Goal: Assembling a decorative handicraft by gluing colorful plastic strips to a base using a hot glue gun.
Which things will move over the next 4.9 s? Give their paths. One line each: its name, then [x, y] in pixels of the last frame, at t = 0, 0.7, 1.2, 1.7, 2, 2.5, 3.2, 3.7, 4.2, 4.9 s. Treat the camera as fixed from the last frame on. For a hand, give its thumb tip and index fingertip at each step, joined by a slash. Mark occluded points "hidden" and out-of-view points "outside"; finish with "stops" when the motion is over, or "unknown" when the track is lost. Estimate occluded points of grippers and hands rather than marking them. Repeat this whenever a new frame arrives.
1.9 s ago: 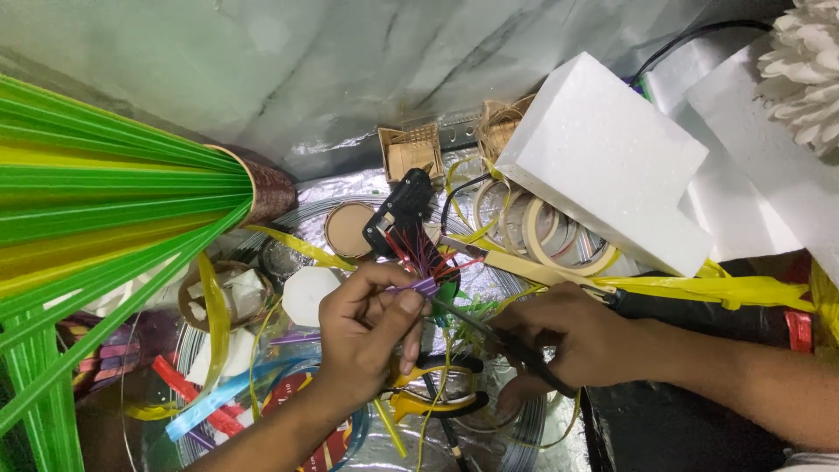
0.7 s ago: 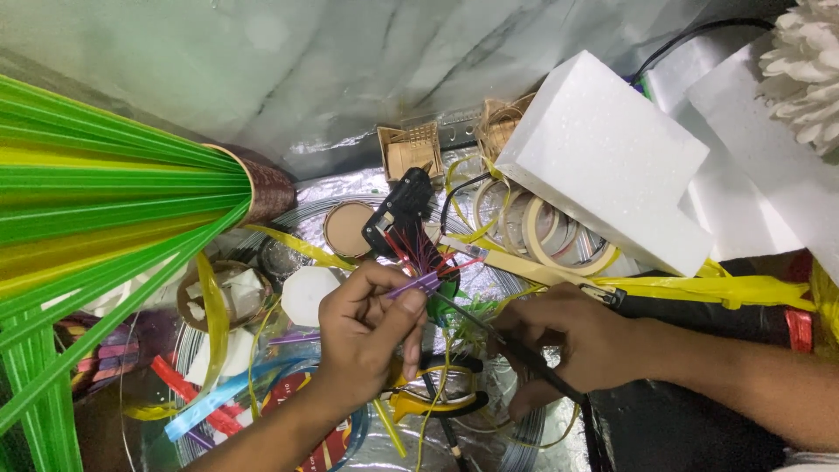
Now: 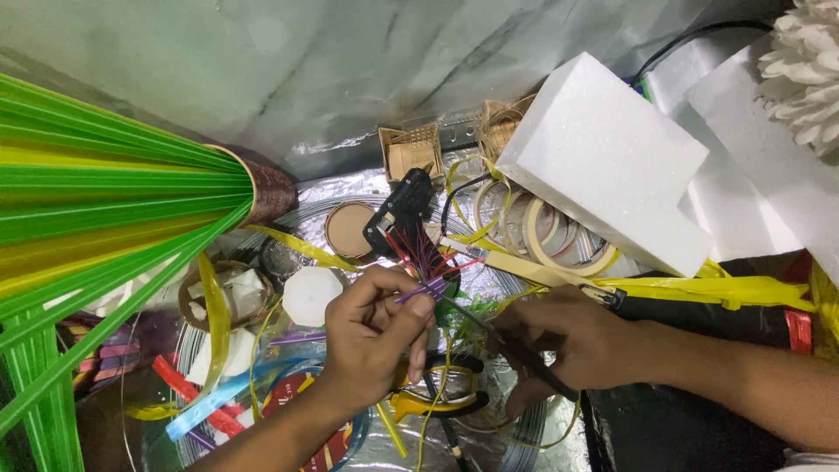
black-handled scissors: [511, 346] [513, 349] [514, 351] [513, 351] [513, 350] [514, 351] [552, 329] [531, 369] [538, 373] [538, 373]
small purple straw piece: [422, 290] [428, 295] [434, 299] [436, 300] [439, 301] [442, 304] [416, 272] [394, 261] outside [511, 452]
left hand: [425, 304]/[423, 306] [433, 307]/[428, 309] [438, 312]/[437, 312] [441, 313]/[436, 311] [442, 315]/[440, 314] [448, 320]/[446, 322] [405, 284]/[422, 276] [389, 276]/[388, 277] outside [487, 455]/[494, 445]
right hand: [509, 415]/[488, 342] [510, 417]/[488, 344] [511, 422]/[491, 348] [513, 424]/[492, 343] [516, 426]/[491, 344] [515, 429]/[494, 347] [594, 373]/[555, 315] [610, 371]/[550, 361] [333, 250]/[250, 229] [266, 200]/[279, 178]

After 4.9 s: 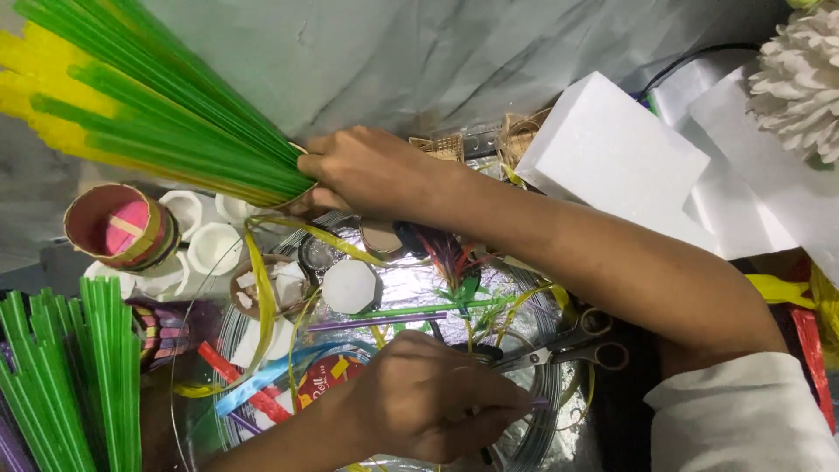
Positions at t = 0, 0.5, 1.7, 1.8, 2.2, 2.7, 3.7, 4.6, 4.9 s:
small purple straw piece: [537, 403] [537, 408] [474, 281] [471, 279] [476, 296] [476, 290] [476, 284] [477, 278] [473, 289]
left hand: [517, 406]/[523, 396] [517, 412]/[535, 403] [461, 296]/[464, 279] [460, 294]/[463, 272] [469, 303]/[468, 277] [470, 297]/[468, 288] [476, 292]/[476, 278] [440, 287]/[445, 270] [477, 300]/[469, 262]
right hand: [312, 198]/[324, 180] [316, 213]/[301, 159] [472, 303]/[465, 273] [474, 295]/[472, 274] [480, 312]/[483, 294] [486, 303]/[483, 285] [495, 291]/[491, 281] [494, 284]/[495, 275] [490, 296]/[489, 286]

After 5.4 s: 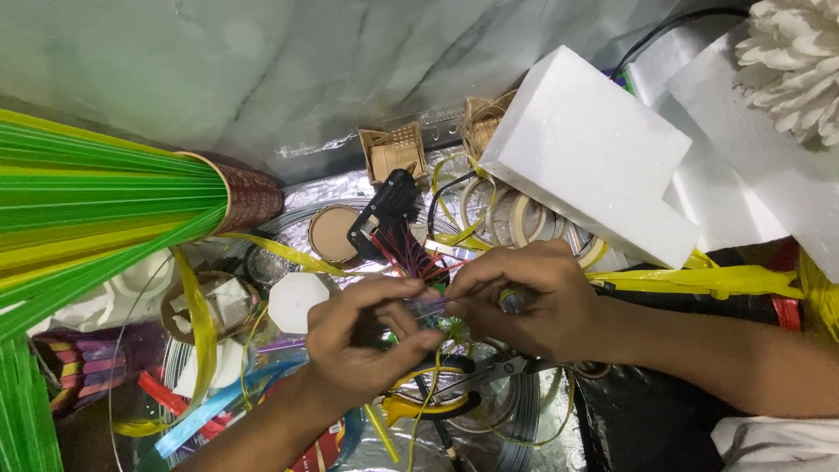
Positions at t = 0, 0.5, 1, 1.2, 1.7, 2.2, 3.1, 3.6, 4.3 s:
small purple straw piece: [430, 307] [428, 307] [409, 305] [446, 335] [458, 334] [465, 333] [334, 252] [323, 288] [417, 369]
black hot glue gun: [385, 211] [385, 211] [385, 211] [385, 211] [385, 211] [385, 211] [390, 217] [395, 217] [447, 195]
miniature woven bamboo chair: [393, 152] [393, 152] [393, 152] [393, 152] [393, 152] [393, 152] [393, 152] [372, 175] [397, 196]
left hand: [441, 332]/[415, 284] [434, 313]/[423, 292] [403, 311]/[399, 293] [431, 338]/[426, 341] [457, 350]/[429, 345] [467, 359]/[459, 320] [336, 260]/[324, 256] [320, 295]/[305, 292] [405, 410]/[406, 413]
right hand: [449, 314]/[449, 294] [446, 314]/[449, 305] [506, 288]/[500, 276] [465, 368]/[452, 326] [467, 355]/[481, 342] [477, 357]/[490, 356] [386, 291]/[437, 241] [403, 277]/[419, 213] [440, 258]/[442, 215]

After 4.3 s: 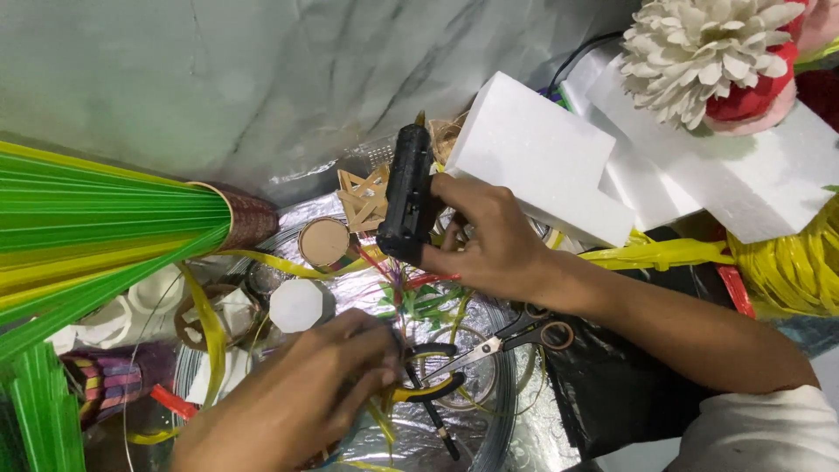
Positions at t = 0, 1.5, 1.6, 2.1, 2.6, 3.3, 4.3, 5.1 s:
small purple straw piece: [397, 341] [336, 260] [340, 261] [360, 254] [384, 269] [408, 278] [398, 278] [363, 255]
black hot glue gun: [410, 194] [760, 99] [643, 187] [497, 285] [482, 286] [466, 263] [467, 257] [637, 261]
multicolored fringed straw flower: [400, 286] [318, 178] [313, 175] [359, 190] [394, 212] [415, 207] [430, 200] [407, 215]
left hand: [388, 374]/[390, 379] [340, 267]/[330, 269] [337, 264]/[329, 262] [354, 259]/[366, 253] [382, 268]/[396, 275] [403, 288]/[408, 291] [414, 289]/[419, 275] [375, 278]/[374, 285]
right hand: [408, 244]/[406, 209] [656, 209]/[635, 139] [556, 264]/[531, 236] [464, 276]/[456, 269] [477, 311]/[429, 268] [418, 280]/[423, 252] [419, 274]/[424, 249] [551, 275]/[555, 244]

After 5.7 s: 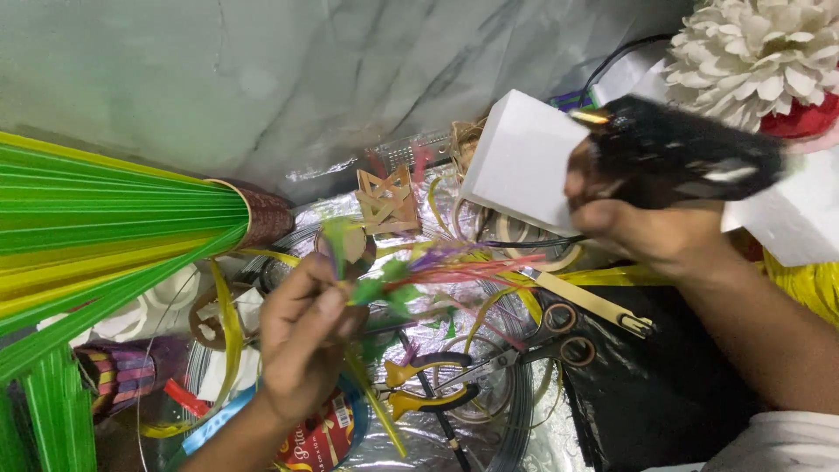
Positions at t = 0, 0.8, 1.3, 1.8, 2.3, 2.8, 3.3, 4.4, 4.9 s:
small purple straw piece: [380, 279] [375, 302] [399, 288] [419, 302] [419, 301] [421, 305] [423, 305] hidden hidden
black hot glue gun: [682, 151] [530, 322] [522, 321] [515, 325] [520, 323] [524, 323] [527, 321] [530, 309] [510, 303]
multicolored fringed straw flower: [419, 275] [464, 305] [476, 318] [498, 343] [494, 342] [495, 345] [496, 353] [477, 362] [401, 357]
left hand: [336, 302]/[343, 305] [381, 342]/[375, 335] [390, 317]/[398, 324] [413, 332]/[410, 342] [413, 332]/[410, 342] [416, 335]/[415, 346] [418, 332]/[418, 349] [409, 324]/[415, 350] [371, 337]/[389, 339]
right hand: [575, 212]/[584, 173] [514, 290]/[500, 281] [489, 285]/[491, 290] [519, 241]/[483, 259] [518, 239]/[484, 258] [529, 245]/[533, 272] [508, 281]/[538, 278] [499, 284]/[506, 291] [474, 310]/[460, 291]

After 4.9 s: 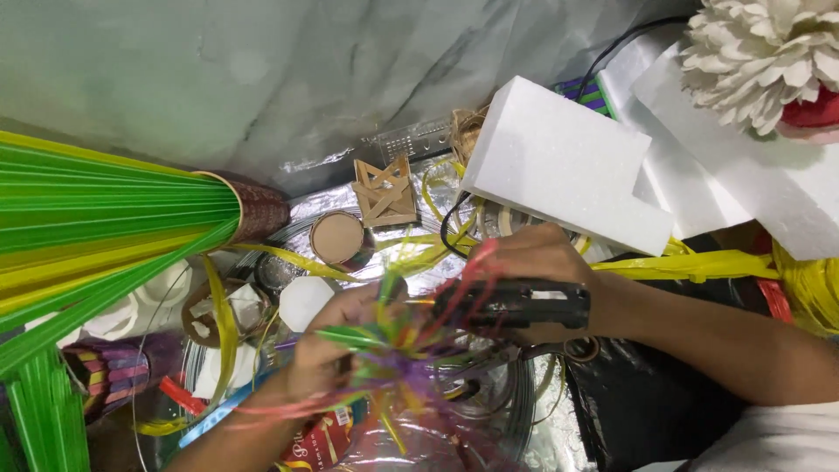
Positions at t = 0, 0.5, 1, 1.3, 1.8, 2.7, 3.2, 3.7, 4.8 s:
black hot glue gun: [514, 304] [459, 300] [464, 287] [466, 292] [468, 298] [479, 286] [466, 280] [459, 284] [438, 231]
multicolored fringed straw flower: [400, 361] [301, 317] [332, 304] [342, 314] [348, 320] [399, 260] [327, 231] [318, 238] [151, 246]
left hand: [368, 340]/[388, 342] [322, 306]/[366, 296] [326, 291]/[374, 278] [293, 263]/[328, 254] [328, 286]/[384, 273] [374, 310]/[395, 285] [347, 281]/[352, 313] [356, 273]/[357, 318] [246, 278]/[275, 310]
right hand: [476, 312]/[461, 291] [436, 328]/[433, 297] [434, 301]/[441, 286] [432, 311]/[433, 289] [449, 326]/[433, 290] [458, 341]/[437, 266] [434, 299]/[437, 277] [434, 296]/[432, 283] [415, 261]/[441, 244]

